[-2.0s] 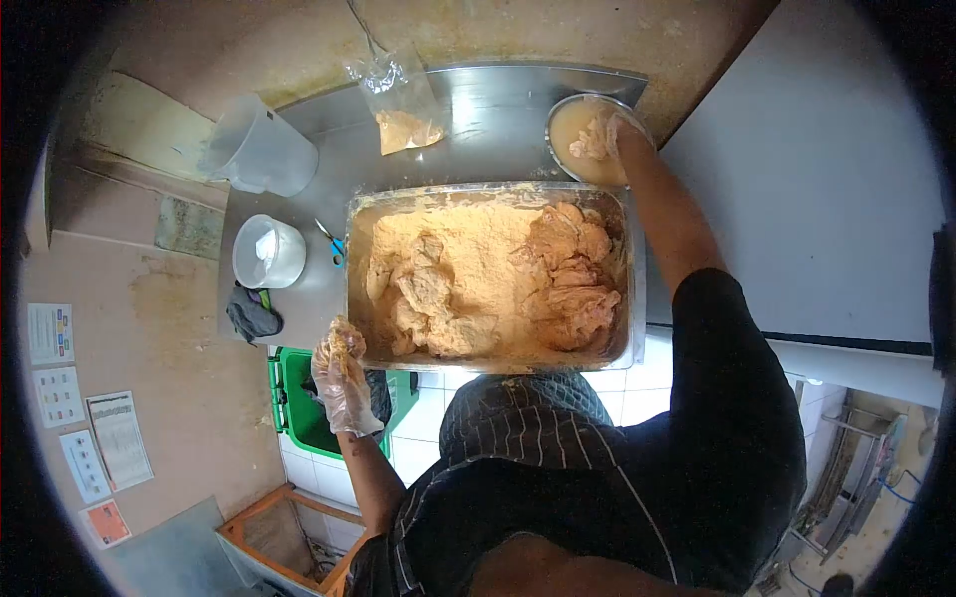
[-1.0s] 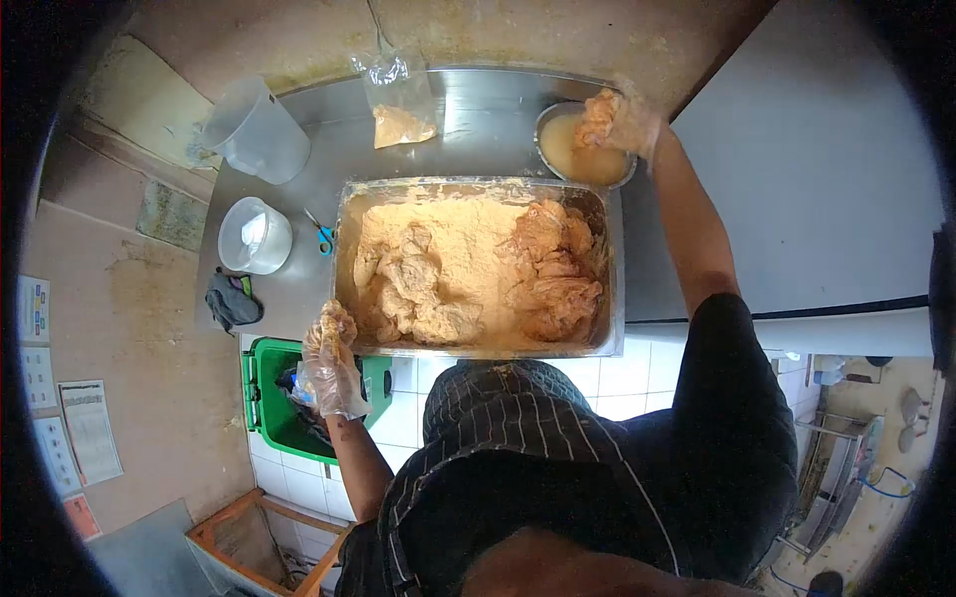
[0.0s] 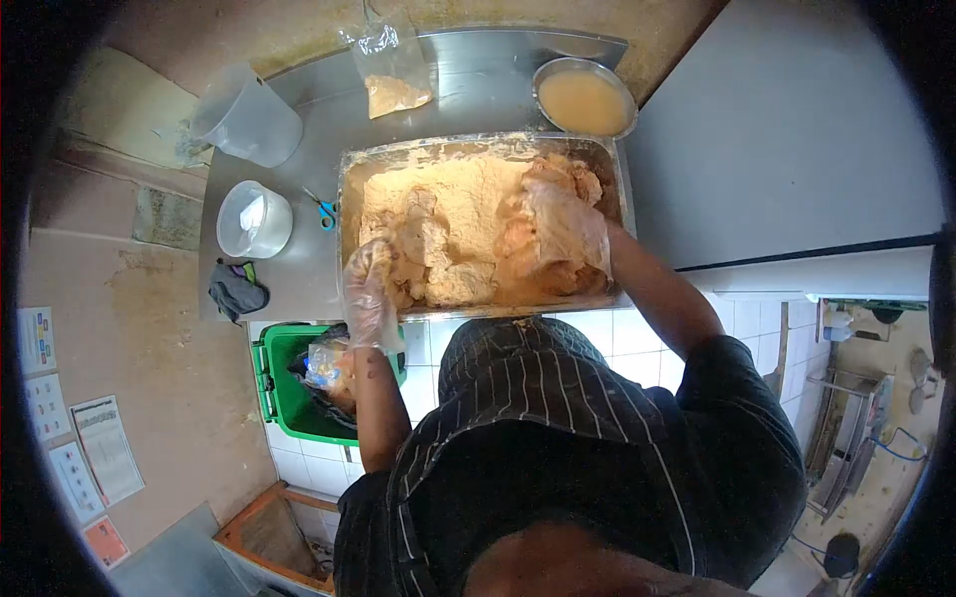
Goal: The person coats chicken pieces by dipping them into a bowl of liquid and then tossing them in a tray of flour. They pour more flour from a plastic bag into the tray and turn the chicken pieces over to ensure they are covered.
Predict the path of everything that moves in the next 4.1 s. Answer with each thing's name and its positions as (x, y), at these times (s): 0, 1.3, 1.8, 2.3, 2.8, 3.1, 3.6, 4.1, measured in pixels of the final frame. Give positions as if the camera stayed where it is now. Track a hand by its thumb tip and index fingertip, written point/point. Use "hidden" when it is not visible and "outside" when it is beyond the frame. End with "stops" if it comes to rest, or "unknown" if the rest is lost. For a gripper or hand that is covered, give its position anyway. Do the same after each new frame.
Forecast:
handful of chicken pieces: hidden (436, 240) (482, 221) (559, 215) (511, 229) (491, 242) (524, 232) (530, 228)
left hand: (383, 256)/(382, 242) (413, 238)/(430, 215) (467, 195)/(475, 177) (465, 281)/(478, 260) (443, 249)/(453, 229) (467, 247)/(475, 228) (465, 297)/(460, 276) (468, 278)/(468, 258)
right hand: (534, 195)/(514, 197) (516, 204)/(491, 207) (508, 196)/(478, 201) (602, 188)/(557, 183) (525, 211)/(499, 205) (510, 210)/(478, 213) (557, 192)/(517, 197) (575, 194)/(528, 196)

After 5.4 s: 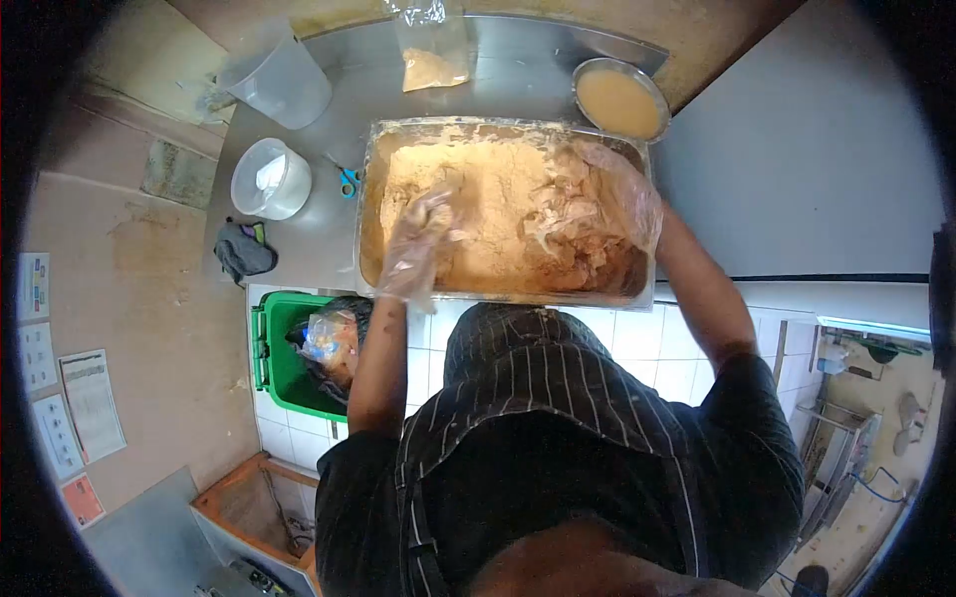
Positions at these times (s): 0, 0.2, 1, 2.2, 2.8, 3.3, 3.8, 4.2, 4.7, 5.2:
handful of chicken pieces: (569, 203) (598, 141) (621, 101) (629, 82) (647, 77) (643, 88) (544, 171) (527, 161) stops
handful of chicken pieces: hidden hidden hidden hidden hidden hidden hidden hidden (464, 164) (500, 212)
left hand: (448, 217)/(450, 196) (409, 233)/(404, 212) (357, 286)/(350, 264) (360, 290)/(353, 274) (353, 299)/(346, 274) (348, 298)/(345, 274) (409, 224)/(408, 213) (451, 194)/(438, 182) (454, 167)/(448, 157) (483, 172)/(480, 189)
right hand: (592, 138)/(560, 148) (612, 84)/(581, 109) (608, 65)/(604, 87) (632, 41)/(621, 64) (644, 34)/(629, 57) (645, 37)/(631, 62) (582, 133)/(575, 146) (631, 143)/(603, 155) (561, 169)/(545, 161) (530, 191)/(504, 186)

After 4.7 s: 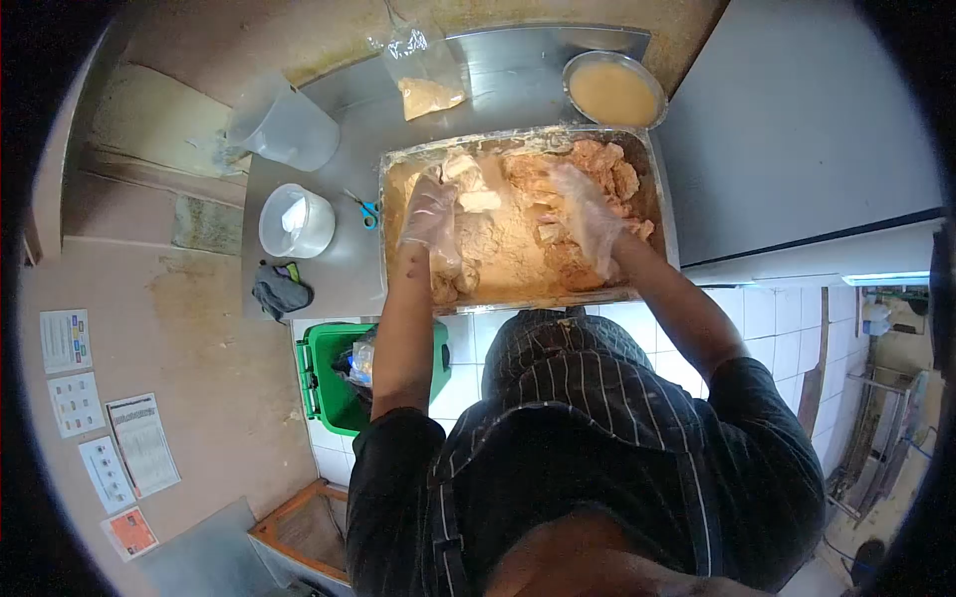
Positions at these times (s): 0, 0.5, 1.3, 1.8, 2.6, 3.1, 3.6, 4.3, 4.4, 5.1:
handful of chicken pieces: (471, 182) (510, 223) (521, 219) (515, 233) (542, 195) (542, 199) (553, 194) (524, 211) (526, 213) (592, 106)
left hand: (461, 186)/(454, 178) (487, 187)/(489, 204) (477, 228)/(480, 203) (503, 224)/(501, 207) (471, 214)/(471, 192) (507, 235)/(511, 219) (492, 221)/(492, 207) (501, 235)/(499, 231) (504, 223)/(501, 230) (414, 251)/(424, 250)
right hand: (557, 171)/(544, 167) (533, 198)/(509, 198) (542, 212)/(523, 197) (536, 200)/(507, 210) (559, 189)/(527, 179) (559, 182)/(533, 166) (580, 155)/(538, 166) (542, 190)/(519, 183) (542, 190)/(521, 185) (600, 55)/(575, 72)

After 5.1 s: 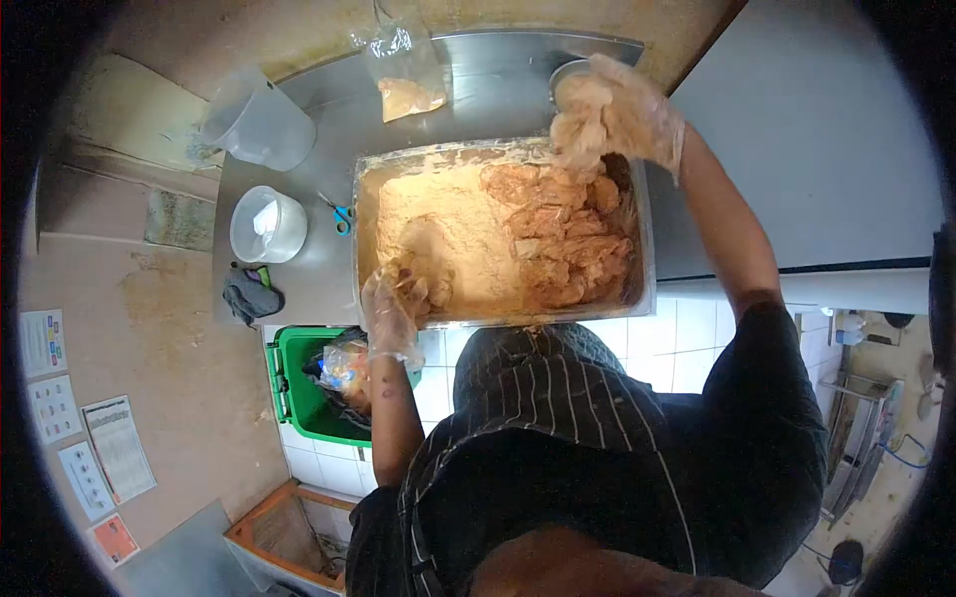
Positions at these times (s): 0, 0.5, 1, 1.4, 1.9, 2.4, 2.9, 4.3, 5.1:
handful of chicken pieces: (581, 124) (614, 103) hidden hidden hidden hidden (629, 79) (532, 189) hidden
handful of chicken pieces: hidden hidden hidden hidden hidden hidden hidden (425, 219) (510, 225)
left hand: (388, 266)/(398, 264) (372, 291)/(377, 287) (378, 295)/(381, 292) (386, 302)/(387, 300) (383, 305)/(385, 302) (379, 302)/(384, 298) (371, 303)/(374, 297) (438, 216)/(437, 211) (509, 236)/(508, 218)
right hand: (596, 72)/(566, 87) (603, 55)/(591, 75) unknown

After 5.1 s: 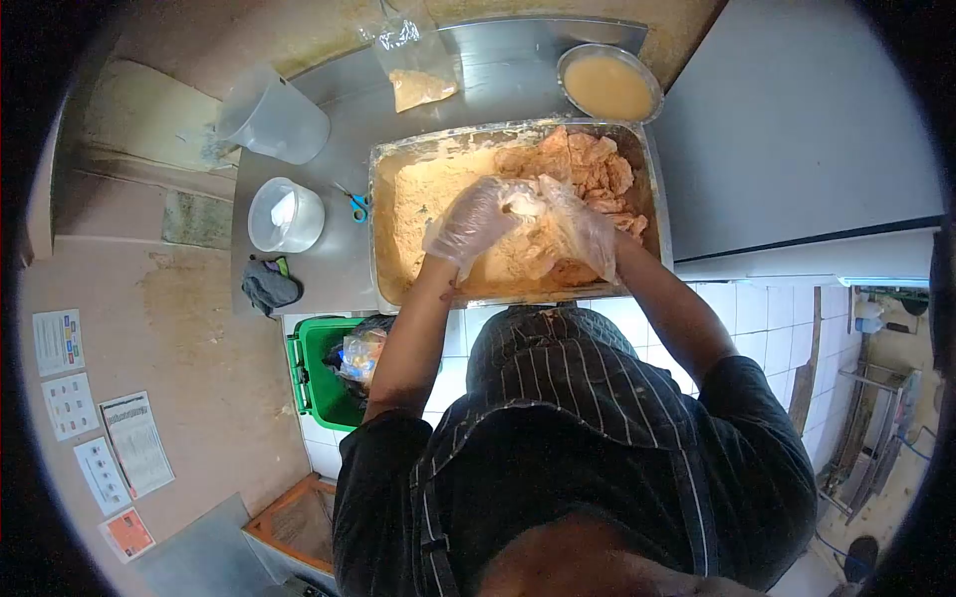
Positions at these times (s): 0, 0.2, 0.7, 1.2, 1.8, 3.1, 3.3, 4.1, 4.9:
handful of chicken pieces: (523, 201) (531, 214) (538, 206) (501, 205) (525, 202) (515, 201) (518, 207) (499, 234) (578, 89)
left hand: (522, 212)/(521, 195) (529, 213)/(530, 191) (463, 261)/(452, 240) (480, 224)/(478, 209) (440, 265)/(434, 252) (434, 247)/(423, 243) (445, 267)/(435, 253) (479, 225)/(480, 203) (369, 247)/(361, 236)
right hand: (546, 188)/(529, 189) (545, 188)/(516, 199) (571, 183)/(525, 188) (525, 186)/(495, 185) (551, 196)/(512, 188) (548, 168)/(508, 173) (548, 169)/(508, 181) (499, 197)/(481, 215) (551, 45)/(539, 81)

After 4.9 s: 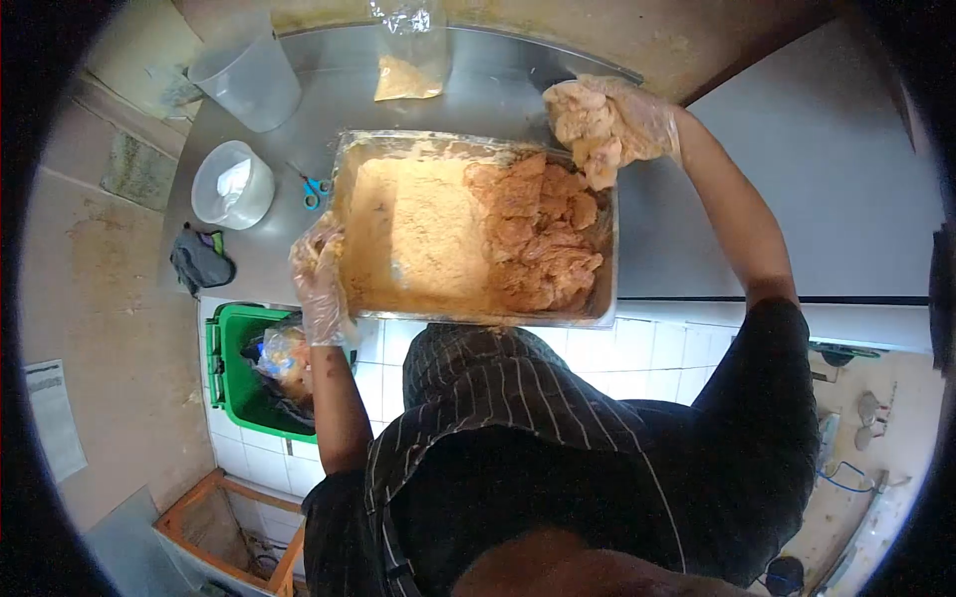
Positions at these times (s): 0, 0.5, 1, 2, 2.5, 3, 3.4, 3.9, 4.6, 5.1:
handful of chicken pieces: (587, 128) (605, 120) hidden hidden (612, 105) (629, 115) (532, 189) (512, 199) hidden hidden
left hand: (334, 240)/(328, 227) (319, 273)/(315, 265) (328, 278)/(322, 270) (330, 291)/(325, 285) (327, 300)/(323, 292) (330, 299)/(325, 291) (337, 249)/(334, 238) (386, 209)/(382, 197) (476, 225)/(486, 191) (461, 155)/(465, 171)
right hand: (580, 81)/(555, 111) (592, 87)/(585, 104) unknown

